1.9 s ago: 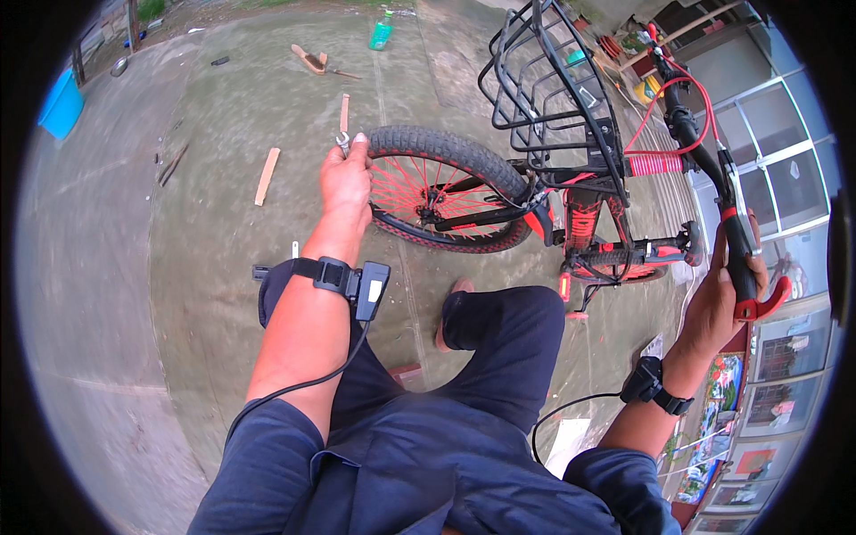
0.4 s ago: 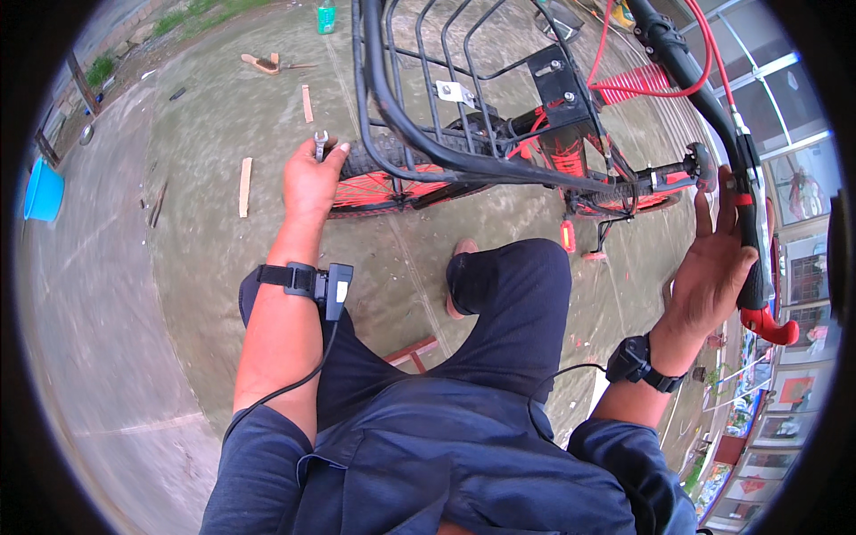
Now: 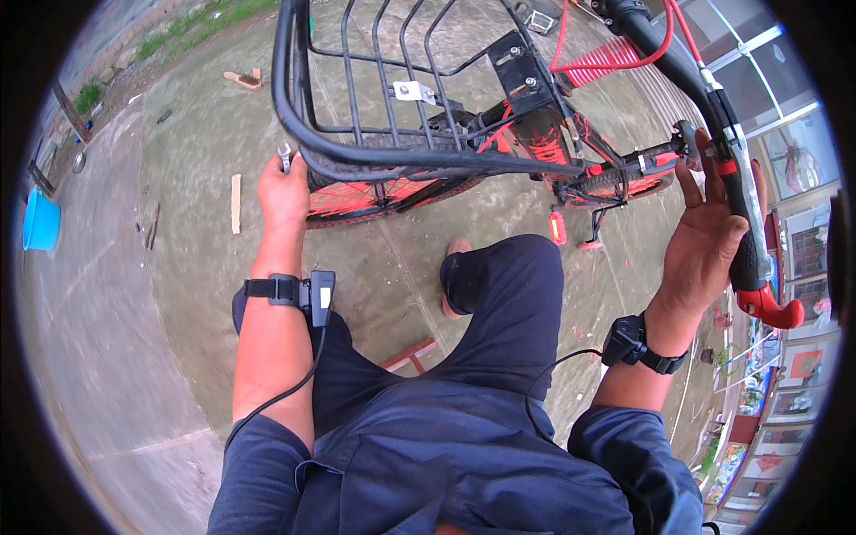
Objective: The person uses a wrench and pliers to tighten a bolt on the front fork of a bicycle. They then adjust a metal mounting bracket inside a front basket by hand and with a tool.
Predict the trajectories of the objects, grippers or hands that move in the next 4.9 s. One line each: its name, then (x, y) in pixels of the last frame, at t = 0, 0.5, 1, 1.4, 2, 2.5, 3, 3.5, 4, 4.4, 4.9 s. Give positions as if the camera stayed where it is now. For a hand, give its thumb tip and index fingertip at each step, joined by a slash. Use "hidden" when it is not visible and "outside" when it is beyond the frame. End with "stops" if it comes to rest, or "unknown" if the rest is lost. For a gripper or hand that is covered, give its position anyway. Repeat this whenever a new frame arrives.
red and black bicycle with wire basket: (535, 123) (548, 132) (535, 117) (527, 95) (550, 87) (554, 79) (548, 78) (535, 77) (529, 76) stops
small silver wrench: (285, 159) (298, 158) (313, 157) (326, 156) (429, 119) (434, 133) (435, 133) (433, 136) (424, 128) (446, 117) (447, 121)
left hand: (299, 154)/(297, 155) (264, 150)/(281, 161) (271, 146)/(290, 156) (320, 149)/(326, 152) (434, 119)/(429, 109) (424, 145)/(426, 131) (423, 148)/(422, 138) (422, 148)/(424, 143) (412, 139)/(409, 138) (440, 131)/(428, 134) (441, 142)/(429, 138)
right hand: (747, 229)/(748, 159) (738, 226)/(751, 156) (708, 98)/(727, 94) outside (668, 9)/outside (658, 7)/outside (670, 16)/(673, 1) (681, 22)/(686, 12) (667, 10)/(677, 3) (674, 10)/(680, 3) (673, 15)/(680, 7)

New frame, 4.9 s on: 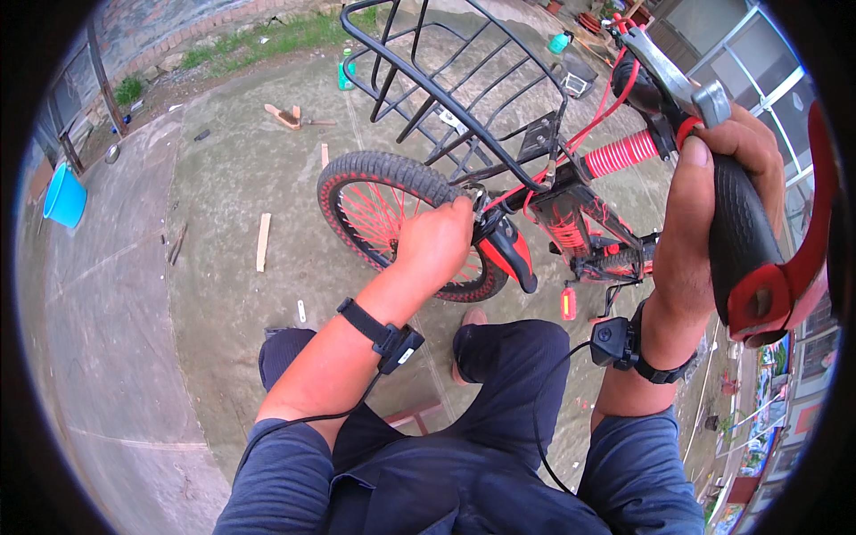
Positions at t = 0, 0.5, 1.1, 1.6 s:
red and black bicycle with wire basket: (556, 201) (557, 204) (554, 221) (517, 226)
small silver wrench: (476, 201) (447, 202) (380, 223) (382, 218)
left hand: (468, 221)/(458, 215) (434, 217)/(433, 206) (370, 239)/(375, 232) (371, 232)/(378, 229)

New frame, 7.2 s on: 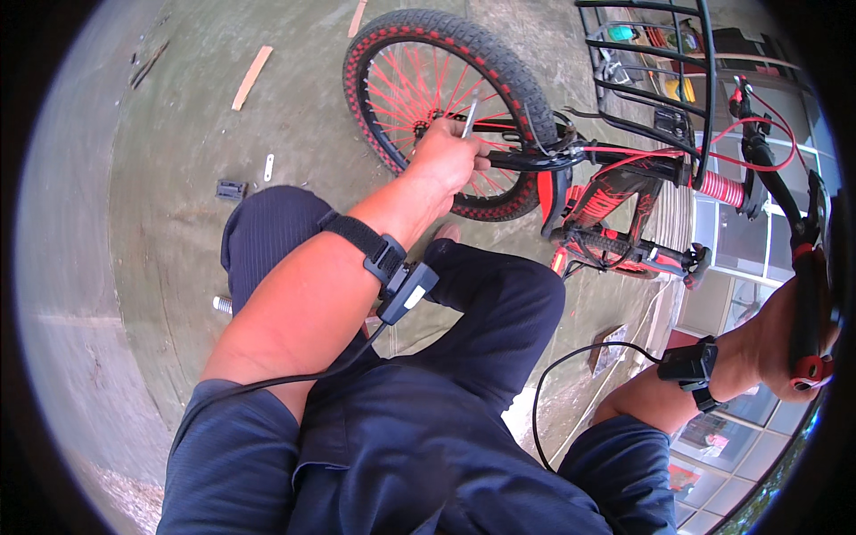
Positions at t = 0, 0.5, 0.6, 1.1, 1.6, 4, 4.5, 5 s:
red and black bicycle with wire basket: hidden hidden hidden (635, 166) (633, 167) hidden (688, 185) (690, 185)
small silver wrench: (468, 123) (481, 123) (482, 124) (476, 123) (471, 124) (435, 84) (544, 132) (561, 131)
left hand: (476, 142)/(476, 137) (499, 144)/(499, 135) (503, 144)/(503, 135) (498, 133)/(497, 132) (494, 131)/(493, 128) (440, 98)/(435, 79) (523, 143)/(531, 126) (537, 136)/(539, 128)

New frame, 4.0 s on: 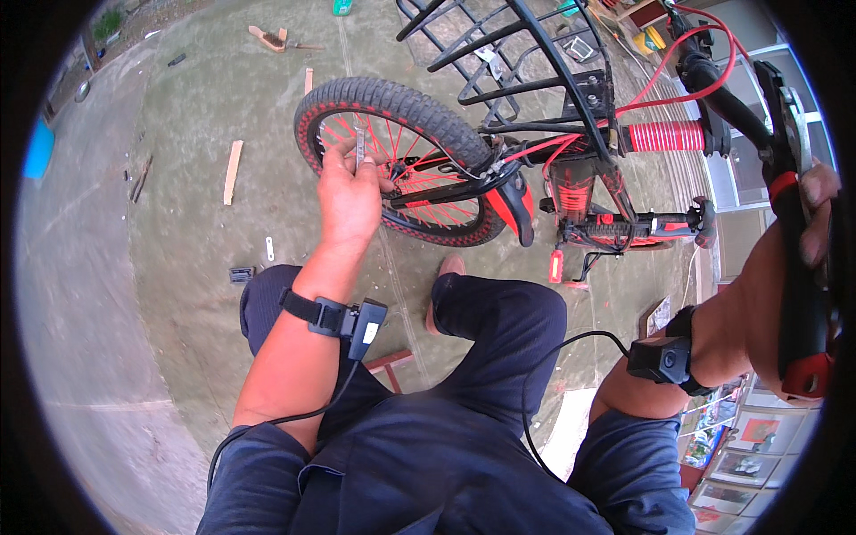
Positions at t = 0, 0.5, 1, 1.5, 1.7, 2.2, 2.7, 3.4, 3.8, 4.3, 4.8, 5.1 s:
red and black bicycle with wire basket: hidden (585, 164) (591, 161) (599, 160) (601, 161) (604, 162) (609, 168) (592, 166) (582, 166) (573, 171) (591, 199) (607, 223)
small silver wrench: (360, 147) (464, 156) (486, 147) (485, 149) (485, 150) (485, 152) (448, 149) (402, 137) (382, 126) (363, 124) (284, 136) (230, 189)
left hand: (367, 159)/(361, 141) (445, 175)/(451, 155) (461, 162)/(463, 152) (493, 158)/(487, 157) (506, 157)/(495, 157) (462, 186)/(473, 167) (430, 180)/(437, 159) (389, 164)/(391, 146) (370, 153)/(374, 130) (355, 144)/(359, 125) (278, 151)/(282, 132) (223, 211)/(223, 190)

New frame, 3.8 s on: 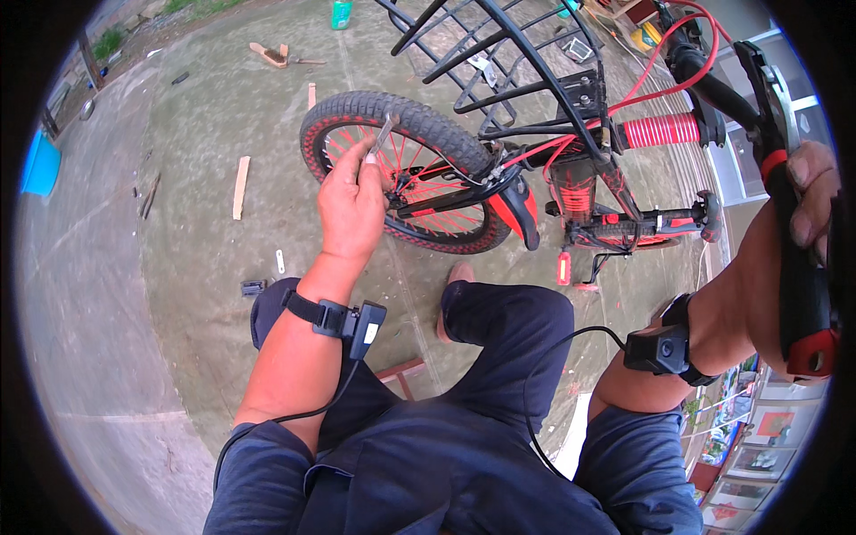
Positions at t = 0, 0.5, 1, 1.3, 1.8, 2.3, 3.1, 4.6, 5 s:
red and black bicycle with wire basket: (574, 165) (565, 170) (582, 196) (596, 218) (589, 202) (582, 196) (587, 194) (580, 197) (576, 194)
small silver wrench: (381, 138) (363, 136) (287, 151) (237, 204) (233, 216) (236, 218) (235, 213) hidden hidden
left hand: (371, 164)/(374, 142) (356, 156)/(360, 137) (281, 166)/(285, 147) (231, 225)/(231, 205) (225, 238)/(225, 218) (228, 238)/(228, 218) (228, 233)/(228, 214) (444, 138)/(457, 140) (435, 141)/(448, 142)

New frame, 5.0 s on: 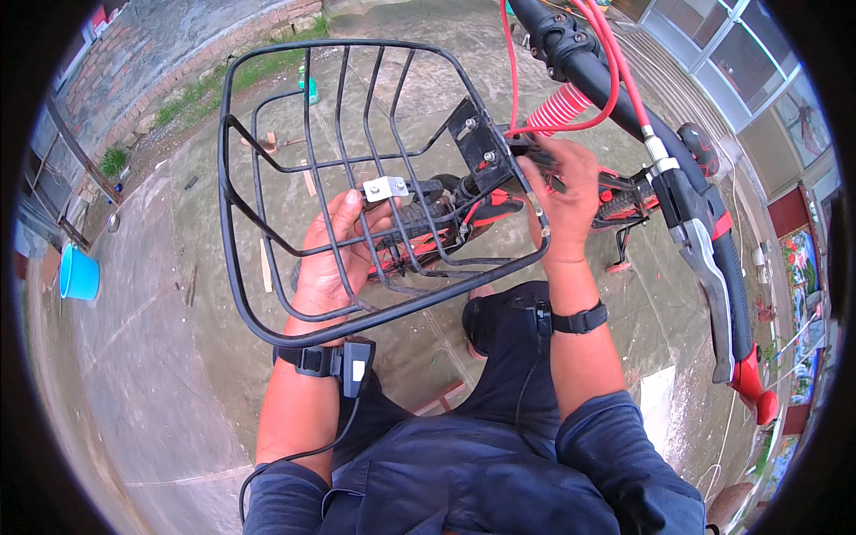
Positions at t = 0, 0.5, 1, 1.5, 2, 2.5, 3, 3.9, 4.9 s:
left hand: (353, 193)/(376, 187) (355, 192)/(377, 188) (354, 194)/(375, 191) (356, 196)/(378, 192) (356, 208)/(373, 197) (344, 175)/(363, 173) stops
right hand: (521, 168)/(542, 137) (538, 141)/(530, 121) (535, 144)/(531, 124) (534, 164)/(536, 138) (530, 155)/(521, 130) (530, 159)/(532, 136) (517, 153)/(520, 133) (520, 149)/(522, 126) (519, 154)/(527, 131)

